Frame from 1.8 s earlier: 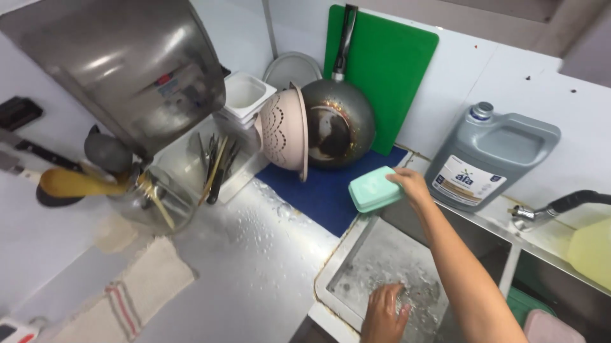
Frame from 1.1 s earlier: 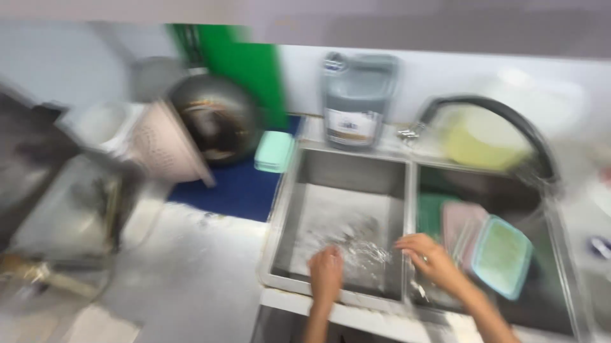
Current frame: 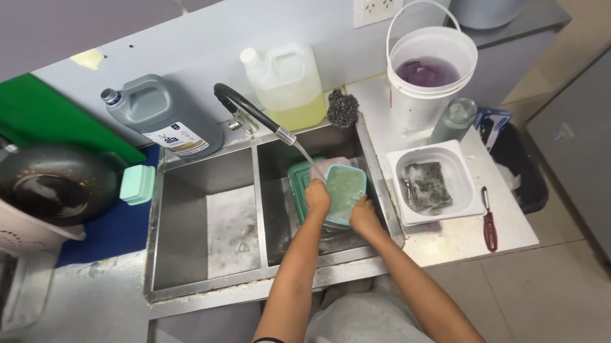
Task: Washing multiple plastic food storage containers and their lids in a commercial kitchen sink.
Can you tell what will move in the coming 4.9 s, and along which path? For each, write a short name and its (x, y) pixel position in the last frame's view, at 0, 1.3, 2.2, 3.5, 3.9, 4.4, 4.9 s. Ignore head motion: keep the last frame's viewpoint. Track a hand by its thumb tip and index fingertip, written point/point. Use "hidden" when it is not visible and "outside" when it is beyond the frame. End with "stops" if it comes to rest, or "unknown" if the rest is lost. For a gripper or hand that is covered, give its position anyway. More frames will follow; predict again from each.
light blue rectangular plastic container: (345, 193) (335, 190) (307, 190) (275, 173) (272, 197) (278, 181) (247, 183)
dark green scouring sponge: (427, 186) (427, 186) (427, 186) (264, 180) (294, 160) (309, 221) (288, 192)
left hand: (319, 185)/(319, 184) (317, 201)/(309, 198) (311, 201)/(328, 204) (281, 182)/(286, 178) (285, 199)/(298, 201) (280, 188)/(273, 186) (245, 179)/(233, 165)
right hand: (356, 211)/(364, 198) (357, 195)/(361, 188) (334, 162)/(339, 165) (261, 194)/(249, 173) (287, 159)/(287, 162) (306, 197)/(299, 195) (275, 196)/(272, 187)

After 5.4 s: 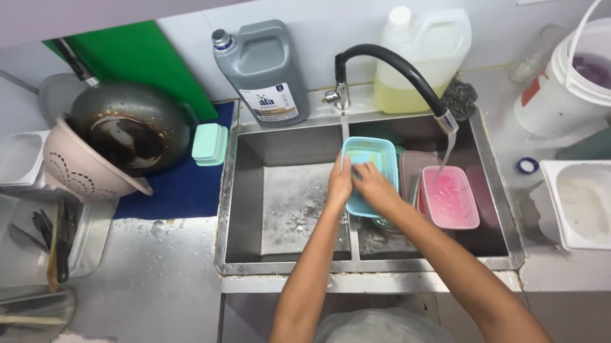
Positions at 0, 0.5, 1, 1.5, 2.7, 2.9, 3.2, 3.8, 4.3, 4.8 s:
light blue rectangular plastic container: (370, 174) (368, 180) (372, 172) (367, 171) (386, 177) (408, 177) (458, 188) (418, 175) (402, 161) (393, 172)
dark green scouring sponge: (392, 162) (386, 144) (372, 164) (361, 181) (376, 189) (435, 194) (509, 196) (457, 199) (609, 192) (557, 202)
left hand: (346, 158)/(346, 149) (357, 157)/(356, 145) (357, 156)/(353, 142) (345, 163)/(336, 150) (351, 155)/(364, 157) (374, 158)/(387, 160) (412, 175)/(421, 179) (391, 180)/(388, 148) (378, 178)/(401, 152) (363, 184)/(350, 160)
right hand: (361, 191)/(352, 182) (382, 179)/(382, 173) (375, 207)/(376, 204) (353, 183)/(348, 178) (376, 193)/(372, 188) (440, 194)/(437, 184) (501, 204)/(514, 184) (456, 201)/(461, 188) (595, 204)/outside (565, 210)/(563, 189)

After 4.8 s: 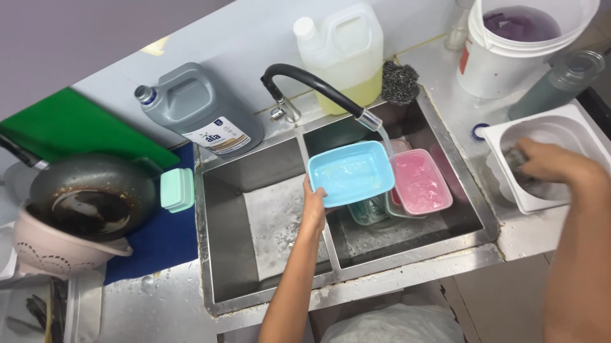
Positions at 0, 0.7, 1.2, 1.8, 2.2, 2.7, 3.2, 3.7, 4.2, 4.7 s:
light blue rectangular plastic container: (351, 173) (350, 178) (338, 185) (346, 186) (341, 180) (339, 179) (347, 178) (345, 173) (351, 179) (350, 171)
dark green scouring sponge: (516, 162) (321, 183) (332, 191) (325, 175) (312, 191) (331, 186) (331, 169) (324, 206) (368, 177) hidden
left hand: (325, 194)/(309, 172) (320, 190)/(307, 177) (309, 198)/(299, 186) (322, 202)/(309, 189) (302, 197)/(316, 189) (317, 190)/(325, 185) (313, 192)/(329, 186) (313, 175)/(324, 173) (332, 173)/(334, 165) (324, 177)/(327, 166)
right hand: (527, 168)/(521, 147) (324, 192)/(317, 183) (343, 196)/(330, 192) (330, 182)/(327, 169) (319, 200)/(309, 187) (333, 193)/(328, 175) (326, 167)/(339, 152) (329, 206)/(324, 202) (371, 190)/(364, 187) (330, 195)/(325, 187)

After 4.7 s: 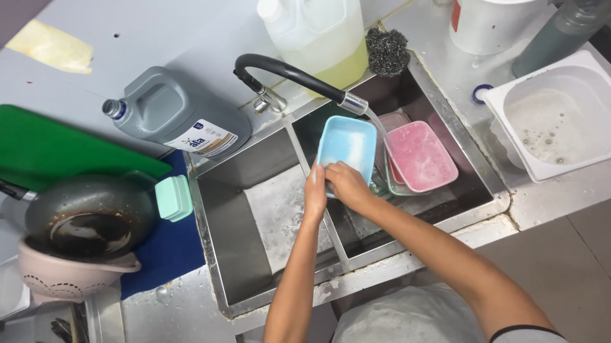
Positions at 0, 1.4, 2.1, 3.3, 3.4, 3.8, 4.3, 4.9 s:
light blue rectangular plastic container: (347, 155) (355, 178) (360, 171) (368, 192) (365, 192) (365, 167) (407, 151) (389, 158)
dark green scouring sponge: hidden (373, 142) (360, 198) hidden hidden (462, 185) (502, 191) (502, 191)
left hand: (319, 165)/(322, 153) (325, 186)/(336, 158) (337, 184)/(327, 168) (363, 196)/(345, 184) (366, 200)/(344, 186) (357, 176)/(335, 171) (377, 168)/(390, 160) (365, 170)/(366, 165)
right hand: (328, 183)/(322, 176) (383, 166)/(366, 156) (365, 200)/(364, 199) (357, 185)/(350, 173) (362, 181)/(356, 174) (478, 199)/(467, 195) (477, 194)/(472, 176) (408, 137)/(395, 139)

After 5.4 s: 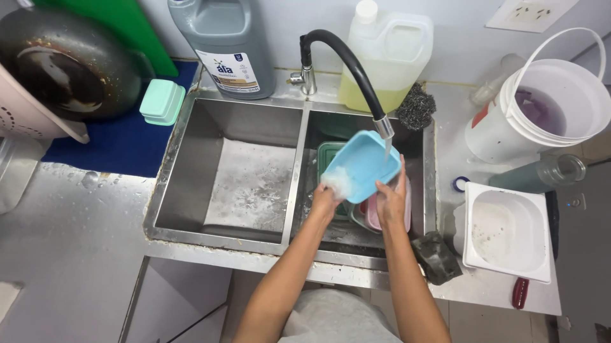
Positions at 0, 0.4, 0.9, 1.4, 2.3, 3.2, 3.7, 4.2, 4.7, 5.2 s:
light blue rectangular plastic container: (361, 167) (356, 167) (373, 165) (383, 177) (366, 143) (377, 171) (382, 161) (363, 167) (378, 177) (362, 171)
left hand: (335, 185)/(334, 175) (316, 169)/(324, 146) (336, 180)/(340, 169) (348, 151)/(354, 147) (385, 135)/(378, 132) (400, 147)/(393, 145) (379, 135)/(384, 134) (335, 143)/(331, 139) (336, 166)/(344, 161) (337, 163)/(332, 149)
right hand: (374, 183)/(401, 155) (394, 173)/(382, 168) (406, 168)/(413, 154) (412, 203)/(422, 190) (395, 136)/(390, 136) (400, 144)/(397, 139) (418, 166)/(411, 162) (397, 180)/(393, 165) (402, 190)/(420, 159) (397, 178)/(391, 172)

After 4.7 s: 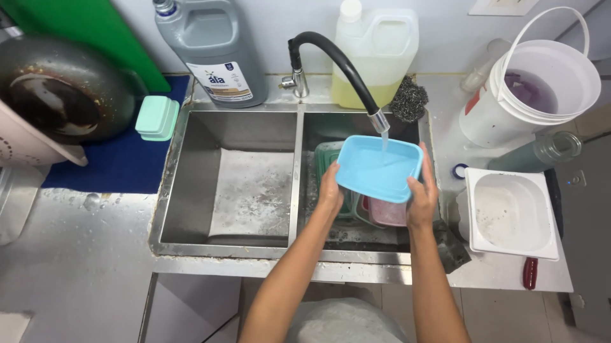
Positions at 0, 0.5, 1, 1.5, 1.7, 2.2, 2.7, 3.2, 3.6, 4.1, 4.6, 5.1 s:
light blue rectangular plastic container: (379, 169) (362, 164) (367, 176) (358, 175) (361, 175) (371, 171) (374, 165) (311, 173) (240, 164) (229, 157) (195, 147) (166, 114)
left hand: (336, 163)/(344, 156) (337, 158)/(331, 145) (334, 185)/(328, 160) (328, 186)/(321, 164) (330, 188)/(330, 174) (344, 152)/(338, 149) (329, 150)/(342, 172) (264, 169)/(292, 173) (210, 193)/(241, 177) (205, 193)/(235, 187) (160, 179)/(173, 168) (160, 133)/(164, 142)
right hand: (405, 178)/(420, 146) (398, 169)/(391, 163) (386, 165)/(396, 157) (379, 169)/(387, 157) (391, 166)/(394, 145) (404, 172)/(394, 174) (424, 158)/(399, 180) (339, 179)/(334, 170) (267, 177)/(263, 169) (246, 175)/(242, 167) (216, 119)/(214, 114) (162, 75)/(178, 78)

